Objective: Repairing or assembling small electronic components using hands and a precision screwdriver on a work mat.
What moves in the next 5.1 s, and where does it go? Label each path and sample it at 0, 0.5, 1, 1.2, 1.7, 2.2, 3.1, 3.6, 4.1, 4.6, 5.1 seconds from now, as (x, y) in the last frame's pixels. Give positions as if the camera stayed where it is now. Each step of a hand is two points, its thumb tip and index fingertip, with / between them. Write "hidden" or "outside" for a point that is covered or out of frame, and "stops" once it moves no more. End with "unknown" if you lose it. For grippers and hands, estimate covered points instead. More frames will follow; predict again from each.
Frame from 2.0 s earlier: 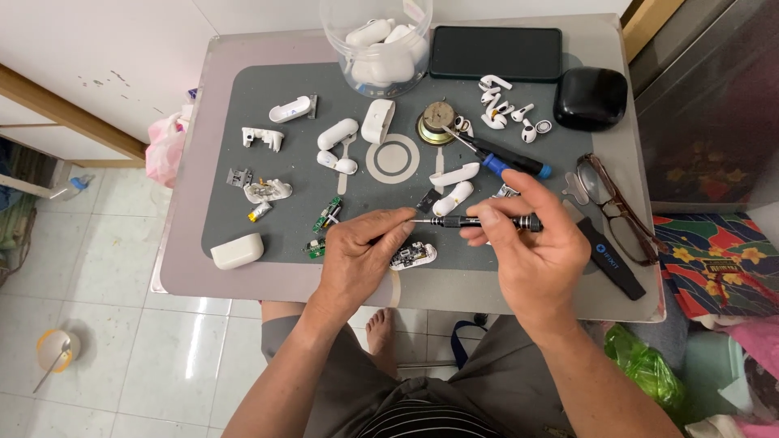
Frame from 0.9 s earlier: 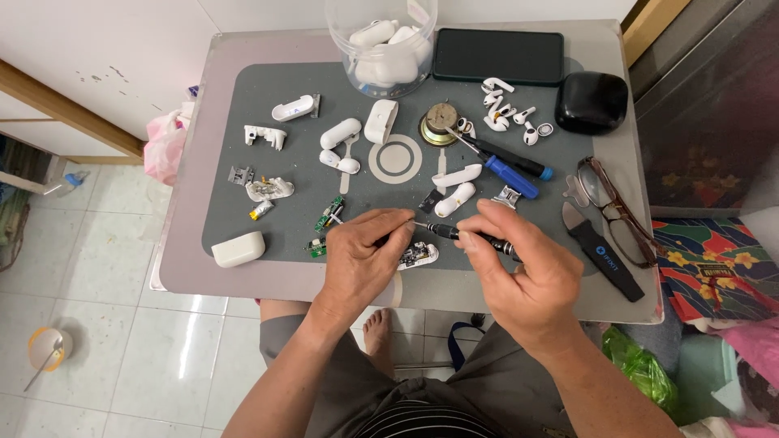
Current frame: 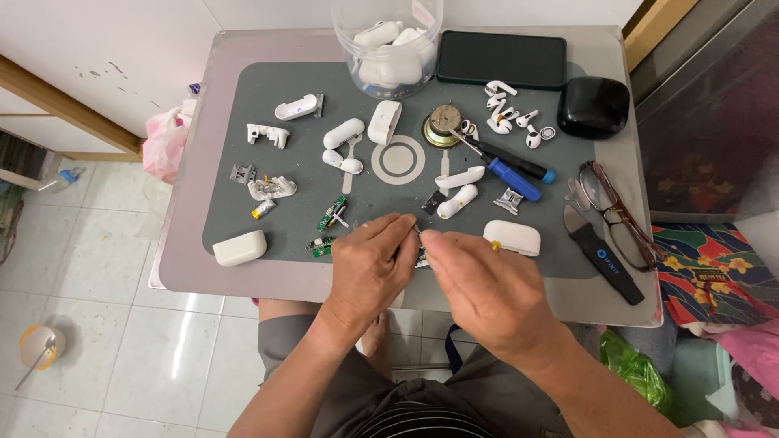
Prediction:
black precision screwdriver: (466, 239) (457, 237) (477, 226) (483, 219) (495, 217) (497, 222) (491, 221) (465, 235) (466, 242) stops
left hand: (410, 227)/(415, 223) (407, 223)/(414, 219) (409, 225)/(416, 216) (404, 223)/(410, 210) (406, 230)/(406, 213) (421, 247)/(410, 220) (395, 205)/(408, 218) (381, 201)/(394, 203) (384, 202)/(398, 203) stops
right hand: (438, 252)/(426, 236) (446, 235)/(451, 207) (476, 223)/(491, 188) (492, 212)/(511, 176) (512, 207)/(529, 173) (519, 206)/(523, 177) (505, 220)/(529, 176) (470, 242)/(494, 208) (468, 248)/(493, 218) (473, 251)/(501, 223) (470, 252)/(495, 227)

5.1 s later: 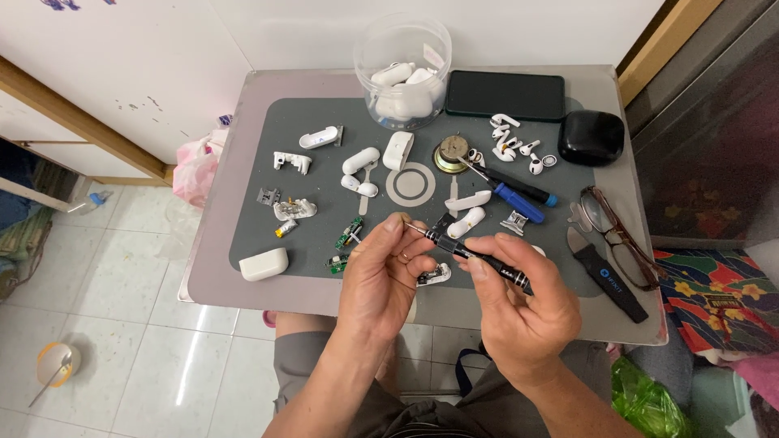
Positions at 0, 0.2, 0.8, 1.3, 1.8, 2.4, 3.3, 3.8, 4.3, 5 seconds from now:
black precision screwdriver: (472, 255) (473, 256) (492, 255) (496, 254) stops
left hand: (396, 221)/(413, 224) (400, 221)/(414, 224) (409, 225)/(427, 226) (411, 224)/(431, 224) (378, 238)/(401, 239) (426, 275)/(427, 259) stops
right hand: (479, 263)/(500, 240) (476, 258)/(497, 235) (496, 257)/(521, 228) (499, 253)/(523, 227) (508, 255)/(533, 224) (486, 253)/(484, 220) (491, 254)/(494, 220) (485, 256)/(488, 220) (487, 253)/(490, 220) (492, 254)/(495, 221)

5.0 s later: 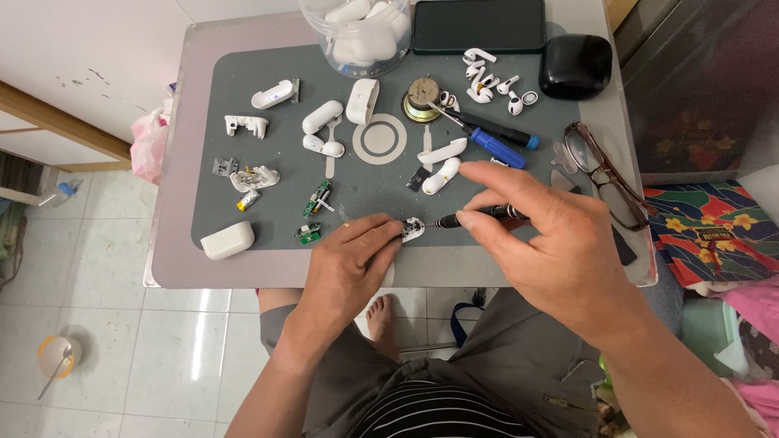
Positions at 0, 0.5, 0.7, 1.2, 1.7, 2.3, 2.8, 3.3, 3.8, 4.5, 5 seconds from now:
black precision screwdriver: (475, 215) (473, 216) (470, 216) (463, 216) (460, 216) (458, 218) (455, 219) (450, 221) (435, 218) (416, 226) (423, 221)
right hand: (468, 211)/(468, 173) (465, 210)/(466, 175) (461, 212)/(458, 174) (454, 213)/(450, 173) (450, 214)/(448, 177) (446, 215)/(441, 177) (446, 216)/(439, 179) (437, 219)/(428, 181) (407, 213)/(405, 183) (419, 219)/(381, 194) (408, 214)/(392, 188)

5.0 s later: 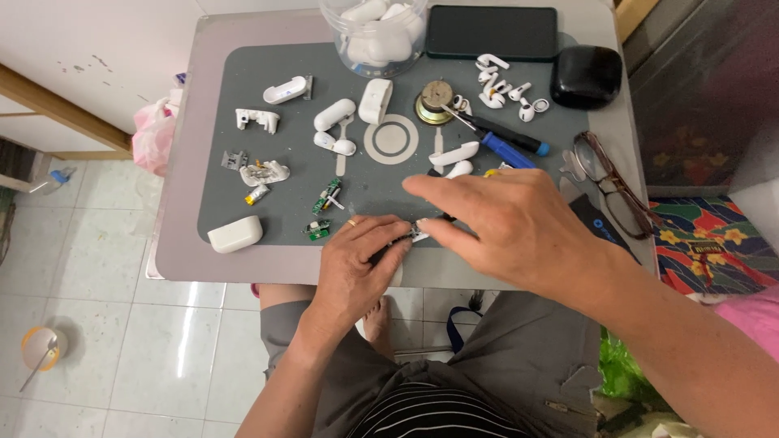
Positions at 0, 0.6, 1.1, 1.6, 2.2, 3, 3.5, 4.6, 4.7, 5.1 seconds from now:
black precision screwdriver: (443, 219) (436, 222) (425, 220) (432, 221) (421, 215) (431, 219) (441, 213) (438, 216) (444, 221) (468, 238)
right hand: (427, 212)/(414, 185) (424, 219)/(410, 189) (427, 213)/(406, 193) (430, 219)/(404, 185) (420, 216)/(405, 189) (425, 219)/(411, 181) (421, 215)/(413, 175) (442, 216)/(402, 177) (430, 217)/(406, 182) (441, 190)/(413, 162)

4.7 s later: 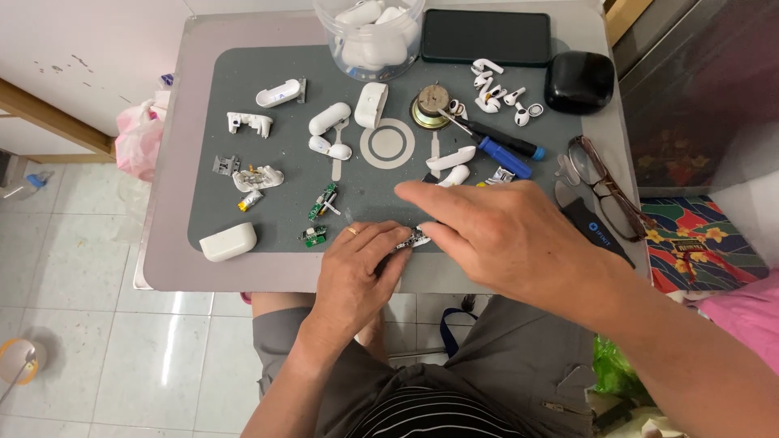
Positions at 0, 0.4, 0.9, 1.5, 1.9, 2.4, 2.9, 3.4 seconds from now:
black precision screwdriver: (446, 228) (468, 244) (492, 261) (485, 267) (483, 267) (512, 242) (510, 255) (581, 203)
white earbud case insert with black circuit board: (413, 238) (413, 237) (376, 189) (368, 161) (365, 157) (409, 209) (408, 230) (410, 222)
left hand: (410, 247)/(408, 234) (409, 249)/(410, 232) (360, 198)/(353, 176) (346, 176)/(335, 144) (343, 165)/(337, 141) (400, 220)/(397, 195) (404, 239)/(399, 216) (404, 231)/(404, 207)
right hand: (431, 224)/(407, 189) (445, 198)/(417, 170) (503, 238)/(487, 210) (514, 236)/(490, 210) (511, 233)/(487, 210) (548, 221)/(529, 191) (519, 255)/(508, 209) (576, 199)/(597, 156)

